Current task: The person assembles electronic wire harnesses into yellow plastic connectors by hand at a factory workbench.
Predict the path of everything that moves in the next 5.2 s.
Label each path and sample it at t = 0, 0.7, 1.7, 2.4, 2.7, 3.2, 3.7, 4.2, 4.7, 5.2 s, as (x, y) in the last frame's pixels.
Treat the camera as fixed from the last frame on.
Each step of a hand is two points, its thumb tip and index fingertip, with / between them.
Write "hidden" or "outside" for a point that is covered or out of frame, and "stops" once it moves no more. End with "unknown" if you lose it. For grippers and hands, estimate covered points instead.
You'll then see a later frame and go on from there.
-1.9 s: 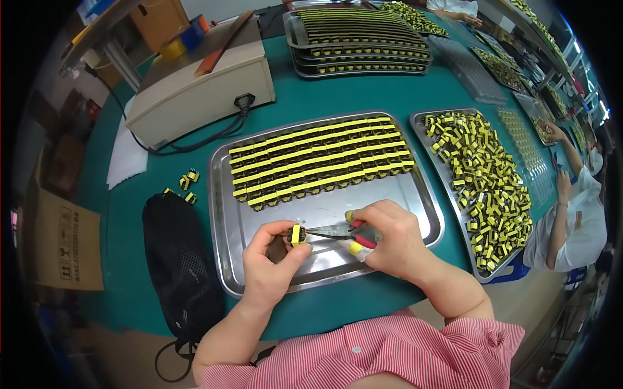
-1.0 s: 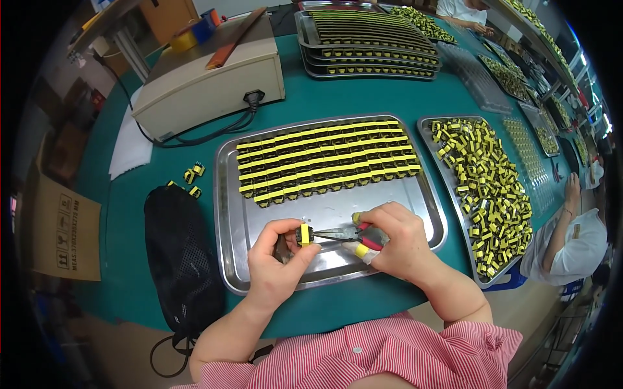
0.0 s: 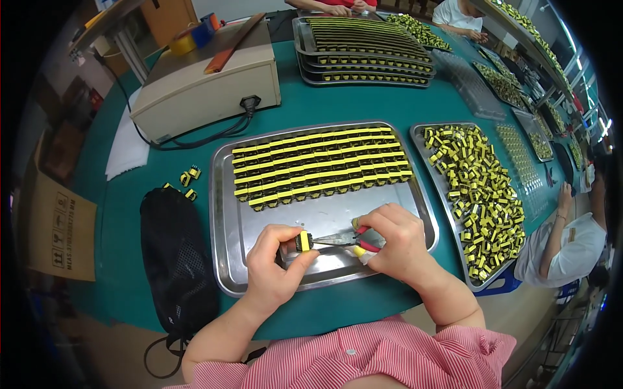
red-handled needle-nose pliers: (353, 240) (350, 237) (350, 237) (356, 240) (352, 235) (350, 237) (349, 238) (358, 233) (352, 264) (340, 287)
yellow and black connector: (304, 241) (301, 233) (301, 235) (306, 242) (303, 235) (300, 234) (302, 234) (324, 247) (327, 255) (317, 271)
small brown board: (286, 253) (284, 247) (280, 249) (289, 253) (284, 249) (283, 248) (284, 249) (297, 257) (299, 265) (301, 272)
left hand: (310, 255)/(297, 234) (308, 246)/(305, 224) (311, 249)/(300, 227) (313, 255)/(301, 235) (312, 249)/(305, 227) (308, 247)/(305, 224) (310, 246)/(307, 225) (326, 265)/(324, 234) (272, 228)/(312, 220) (270, 234)/(319, 225)
right hand: (362, 244)/(364, 226) (355, 244)/(359, 226) (348, 246)/(357, 226) (368, 246)/(365, 232) (358, 243)/(358, 224) (355, 248)/(356, 228) (354, 249)/(357, 229) (342, 246)/(329, 246) (338, 265)/(338, 242) (340, 274)/(330, 266)

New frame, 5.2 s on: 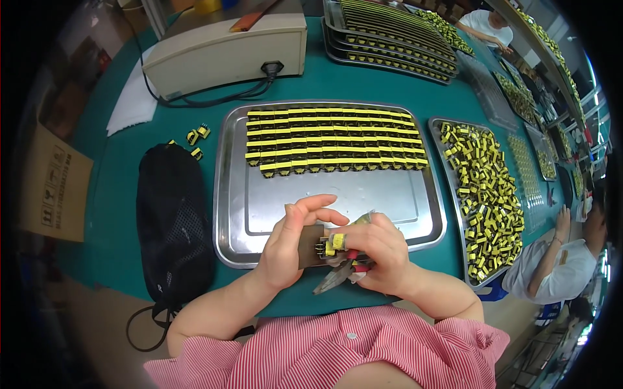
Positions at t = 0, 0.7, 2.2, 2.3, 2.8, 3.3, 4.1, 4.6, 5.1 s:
red-handled needle-nose pliers: (348, 266) (338, 276) (332, 283) (332, 282) (342, 285) (386, 217) (410, 194) (414, 200) (418, 207)
yellow and black connector: (326, 247) (323, 250) hidden hidden hidden (351, 227) (244, 173) (248, 171) (257, 171)
small brown board: (310, 246) (317, 259) hidden hidden hidden (315, 241) hidden hidden hidden
left hand: (284, 201)/(333, 199) (305, 223)/(340, 206) (309, 215)/(348, 216) (308, 214)/(346, 214) (334, 224)/(349, 222) (338, 242)/(342, 209) (245, 181)/(242, 167) (246, 178)/(245, 168) (251, 182)/(249, 168)
right hand: (348, 253)/(343, 242) (342, 263)/(338, 246) (340, 274)/(331, 260) (339, 273)/(331, 260) (348, 276)/(338, 258) (359, 237)/(357, 200) (389, 200)/(372, 191) unknown

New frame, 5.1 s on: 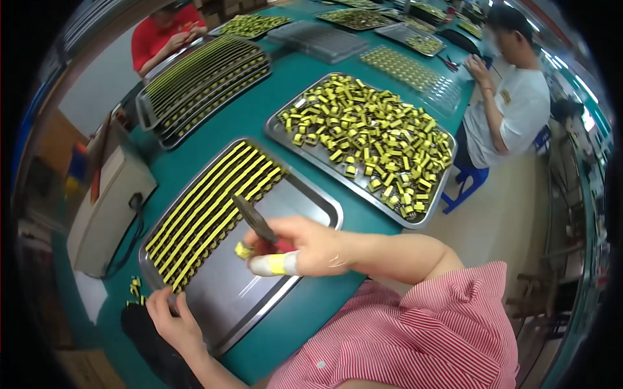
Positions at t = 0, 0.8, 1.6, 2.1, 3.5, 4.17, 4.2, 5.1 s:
red-handled needle-nose pliers: (268, 236) (340, 146) (242, 284) (254, 251) (252, 265) (259, 262) (260, 261) (245, 264)
small brown board: hidden (194, 312) (223, 308) (219, 309) (208, 307) (213, 310) (213, 310) (208, 305)
left hand: (179, 297)/(169, 290) (203, 298)/(190, 289) (234, 295)/(231, 275) (222, 295)/(217, 276) (228, 296)/(210, 281) (234, 296)/(214, 287) (234, 296)/(214, 287) (215, 294)/(211, 278)
right hand: (253, 267)/(246, 254) (350, 149)/(346, 138) (248, 293)/(220, 262) (247, 269)/(251, 250) (258, 274)/(248, 253) (271, 261)/(254, 249) (271, 261)/(255, 248) (256, 278)/(240, 251)

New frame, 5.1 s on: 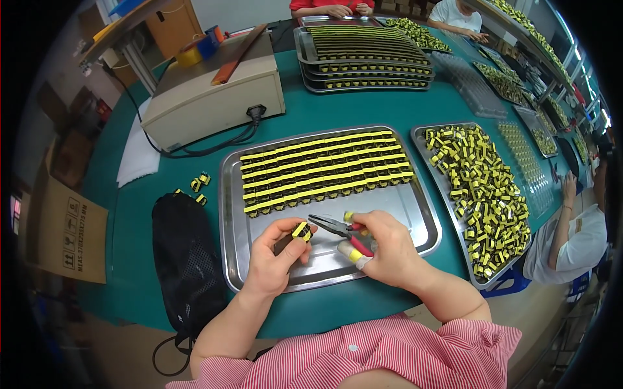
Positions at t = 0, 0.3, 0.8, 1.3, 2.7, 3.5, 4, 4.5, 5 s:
red-handled needle-nose pliers: (347, 231) (346, 240) (347, 241) (351, 225) (336, 292) (327, 299) (325, 301) (333, 295) (331, 303)
yellow and black connector: (302, 231) (301, 231) (301, 230) (315, 237) (321, 272) (315, 276) (314, 276) (316, 273) (315, 280)
small brown board: (283, 245) (282, 244) (281, 247) (295, 249) (305, 271) (307, 272) stops
left hand: (301, 240)/(303, 223) (305, 242)/(301, 222) (309, 244)/(300, 224) (312, 247)/(312, 226) (275, 239)/(326, 226) (284, 246)/(329, 227) (287, 248)/(329, 228) (282, 239)/(334, 229) (291, 238)/(338, 234)
right hand: (345, 248)/(351, 217) (342, 255)/(352, 228) (347, 253)/(355, 232) (341, 242)/(330, 236) (342, 279)/(330, 264) (336, 284)/(324, 270) (337, 284)/(323, 270) (339, 288)/(325, 270) (335, 290)/(323, 274)

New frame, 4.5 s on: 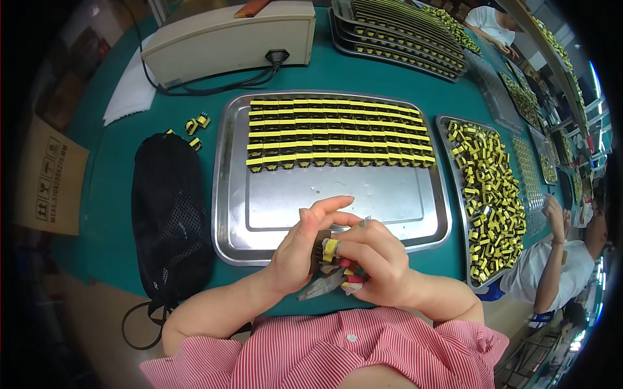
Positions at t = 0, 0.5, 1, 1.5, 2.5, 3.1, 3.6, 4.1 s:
red-handled needle-nose pliers: (340, 277) (338, 287) (337, 279) (340, 265) (373, 200) (365, 218) (364, 216) hidden
yellow and black connector: (324, 250) (323, 258) (323, 254) (324, 243) (343, 219) (314, 203) stops
small brown board: (317, 250) (317, 251) hidden hidden (310, 231) (287, 217) stops
left hand: (298, 205)/(350, 202) (306, 205)/(353, 209) (312, 205)/(354, 209) (324, 202)/(344, 199) (341, 235)/(344, 203) (324, 217)/(315, 194) (323, 216)/(307, 195) (323, 218)/(308, 196)
right hand: (345, 270)/(339, 249) (341, 272)/(336, 253) (340, 269)/(334, 252) (342, 263)/(339, 242) (361, 214)/(343, 205) (356, 229)/(370, 208) (359, 227)/(372, 206) unknown

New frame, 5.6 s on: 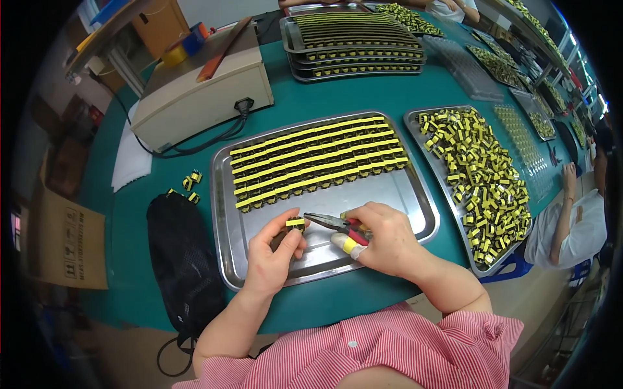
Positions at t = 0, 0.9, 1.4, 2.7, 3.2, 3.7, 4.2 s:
red-handled needle-nose pliers: (348, 227) (489, 221) (497, 226) (407, 210) (343, 214) (343, 275) (340, 282)
yellow and black connector: (296, 225) (396, 180) (401, 170) stops
yellow and black connector: hidden hidden hidden (354, 227) (319, 233) (326, 256) (327, 261)
small brown board: (279, 241) hidden hidden (336, 227) (296, 244) (308, 260) (313, 264)
left hand: (297, 232)/(300, 214) (389, 187)/(388, 174) (391, 175)/(391, 167) (365, 239)/(352, 213) (334, 254)/(313, 223) (279, 221)/(322, 210) (286, 231)/(330, 215)
right hand: (340, 240)/(350, 219) (476, 231)/(493, 210) (485, 230)/(499, 217) (390, 224)/(383, 211) (326, 240)/(319, 235) (351, 269)/(338, 250) (347, 272)/(335, 253)

